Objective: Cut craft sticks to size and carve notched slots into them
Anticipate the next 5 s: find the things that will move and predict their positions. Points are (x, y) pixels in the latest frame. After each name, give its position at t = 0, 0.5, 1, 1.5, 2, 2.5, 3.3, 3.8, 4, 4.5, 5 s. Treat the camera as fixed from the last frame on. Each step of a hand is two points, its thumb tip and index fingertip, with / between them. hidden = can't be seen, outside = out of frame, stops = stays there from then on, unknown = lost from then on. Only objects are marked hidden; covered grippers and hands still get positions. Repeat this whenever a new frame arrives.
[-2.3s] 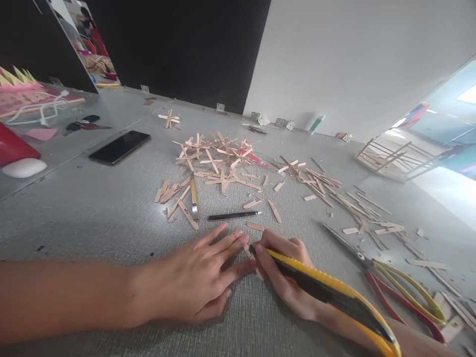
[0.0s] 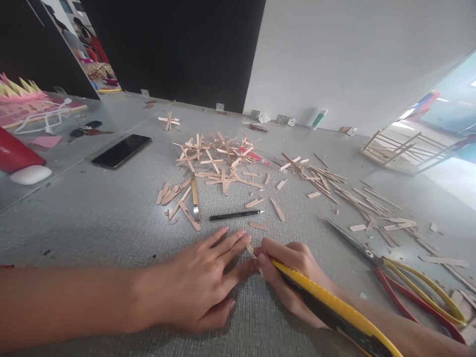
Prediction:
large yellow utility knife: (327, 306) (343, 309) (322, 290) (321, 288) (319, 288) (318, 286) (278, 283) (278, 283) (278, 283) (278, 283) (317, 262)
craft stick with slot marking: (251, 254) (255, 258) (245, 276) (246, 254) (246, 262) (245, 259) (239, 264) (241, 270) (240, 272) (238, 273) (238, 269)
slim yellow craft knife: (195, 196) (195, 196) (195, 196) (195, 196) (195, 196) (195, 196) (195, 196) (195, 196) (195, 196) (213, 174) (305, 207)
left hand: (235, 302)/(256, 260) (237, 302)/(261, 263) (226, 267)/(232, 275) (231, 256)/(234, 252) (221, 264)/(216, 253) (225, 260)/(223, 255) (237, 256)/(222, 277) (238, 262)/(223, 276) (238, 264)/(224, 276) (240, 263)/(220, 276) (237, 257)/(221, 271)
right hand: (259, 259)/(276, 274) (266, 259)/(277, 274) (269, 248)/(264, 254) (267, 244)/(264, 250) (263, 247)/(261, 252) (263, 245)/(260, 250) (316, 269)/(292, 266) (332, 266)/(322, 271) (257, 207)/(263, 227) (212, 195)/(217, 187) (315, 226)/(311, 244)

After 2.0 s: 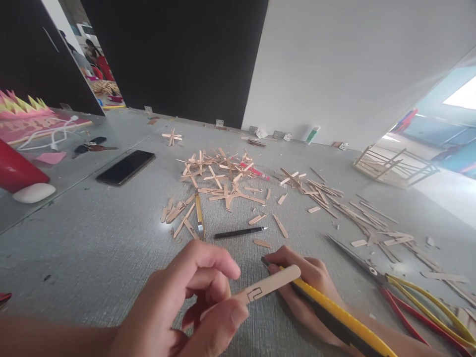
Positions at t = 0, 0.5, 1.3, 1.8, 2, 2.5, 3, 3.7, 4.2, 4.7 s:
large yellow utility knife: (329, 312) (327, 310) (286, 306) (286, 306) (286, 306) (286, 306) (322, 281) (318, 218) stops
craft stick with slot marking: (260, 290) (258, 285) (246, 286) (249, 293) (247, 295) (246, 297) (246, 292) (247, 286) stops
slim yellow craft knife: (199, 214) (199, 214) (199, 214) (199, 214) (199, 214) (217, 191) (309, 226) (267, 297) stops
left hand: (235, 292)/(231, 281) (239, 287)/(236, 281) (244, 277)/(229, 301) (245, 284)/(230, 300) (246, 286)/(231, 300) (248, 286)/(228, 300) (244, 279)/(228, 294) (241, 277)/(225, 294) (237, 275)/(226, 296) (236, 273)/(222, 298)
right hand: (270, 267)/(268, 273) (269, 266)/(267, 270) (323, 289)/(299, 287) (339, 287)/(328, 291) (261, 226)/(268, 245) (216, 212)/(220, 203) (319, 245)/(316, 263) (295, 309)/(268, 281) (294, 314)/(267, 285) (301, 322)/(267, 284)

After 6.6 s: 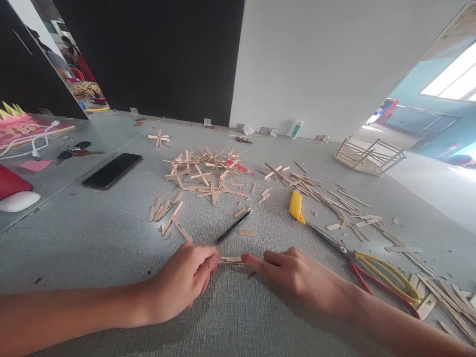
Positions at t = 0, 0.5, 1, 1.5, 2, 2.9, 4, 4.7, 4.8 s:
craft stick with slot marking: (230, 260) (224, 253) (224, 255) (226, 253) (227, 256) (223, 251) (229, 257) stops
slim yellow craft knife: (244, 264) (242, 261) (240, 258) (238, 256) (254, 274) (245, 274) hidden hidden hidden
right hand: (270, 265)/(243, 254) (261, 263)/(240, 260) (258, 242)/(240, 241) (261, 263)/(240, 252) (258, 281)/(241, 257) (257, 283)/(243, 259) (260, 248)/(259, 256) (257, 253)/(257, 261) (259, 268)/(254, 280)

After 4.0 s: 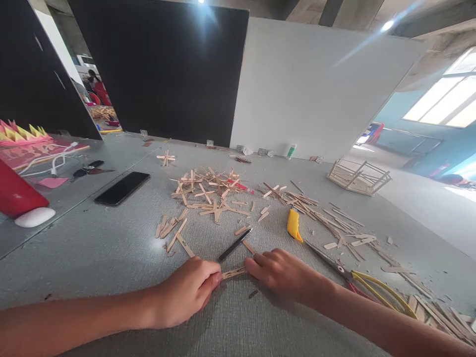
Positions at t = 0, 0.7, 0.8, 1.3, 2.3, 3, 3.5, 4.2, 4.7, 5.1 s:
craft stick with slot marking: (232, 274) (231, 274) (232, 272) (232, 271) (231, 272) (227, 273) (231, 268) (229, 255) (225, 246) (223, 247)
slim yellow craft knife: hidden hidden hidden hidden hidden hidden hidden (238, 267) (247, 267) (246, 265)
left hand: (225, 276)/(207, 297) (224, 276)/(207, 297) (224, 277)/(207, 295) (226, 276)/(207, 293) (222, 273)/(209, 295) (223, 273)/(210, 295) (227, 276)/(211, 297) (224, 263)/(216, 286) (216, 256)/(219, 276) (213, 258)/(218, 278)
right hand: (261, 266)/(260, 274) (259, 270)/(258, 279) (260, 286)/(256, 298) (257, 267)/(254, 277) (256, 291)/(248, 304) (256, 283)/(250, 295) (247, 286)/(243, 284) (248, 271)/(241, 283) (251, 273)/(257, 286) (254, 270)/(260, 289)

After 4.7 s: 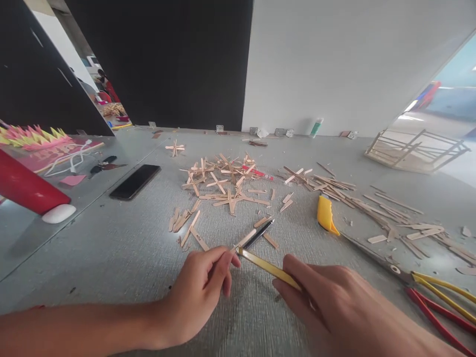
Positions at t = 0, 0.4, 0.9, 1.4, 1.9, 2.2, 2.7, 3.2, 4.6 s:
craft stick with slot marking: (242, 242) (241, 244) (240, 241) (236, 238) (242, 239) (242, 247) (246, 250) (247, 251) (248, 255)
slim yellow craft knife: (271, 269) (270, 269) (266, 264) (262, 250) (265, 239) (263, 274) (258, 273) (263, 268) (268, 268)
left hand: (232, 254)/(237, 276) (229, 258)/(237, 279) (229, 255)/(236, 277) (230, 246)/(236, 269) (232, 248)/(235, 277) (232, 254)/(231, 279) (236, 267)/(231, 298) (250, 282)/(260, 277) (249, 278)/(244, 242)
right hand: (277, 277)/(285, 292) (282, 277)/(291, 299) (291, 284)/(270, 265) (297, 256)/(282, 251) (297, 234)/(275, 226) (285, 301)/(266, 285) (253, 273)/(268, 296) (261, 273)/(280, 294) (284, 278)/(269, 287)

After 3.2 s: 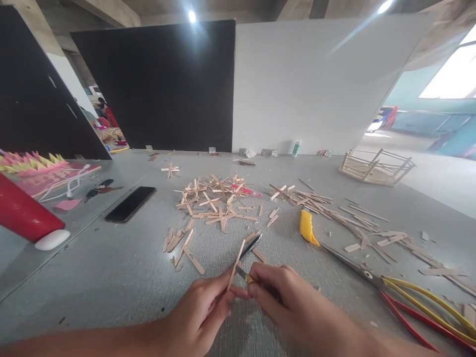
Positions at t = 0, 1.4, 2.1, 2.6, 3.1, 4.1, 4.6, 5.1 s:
craft stick with slot marking: (236, 265) (237, 269) (232, 282) (242, 282) (247, 281) (245, 274) (255, 270) (257, 268)
slim yellow craft knife: (249, 280) (255, 281) (247, 291) (253, 284) (261, 284) (260, 274) (266, 272) (261, 272)
left hand: (237, 293)/(249, 290) (238, 290)/(234, 257) (243, 313)/(230, 306) (239, 298)/(235, 301) (226, 267)/(223, 254) (224, 265)/(225, 256) stops
right hand: (248, 285)/(264, 303) (269, 288)/(257, 299) (265, 306)/(262, 323) (269, 291)/(266, 305) (281, 286)/(273, 298) (275, 274)/(272, 288) (295, 278)/(276, 283) (293, 276)/(263, 267)

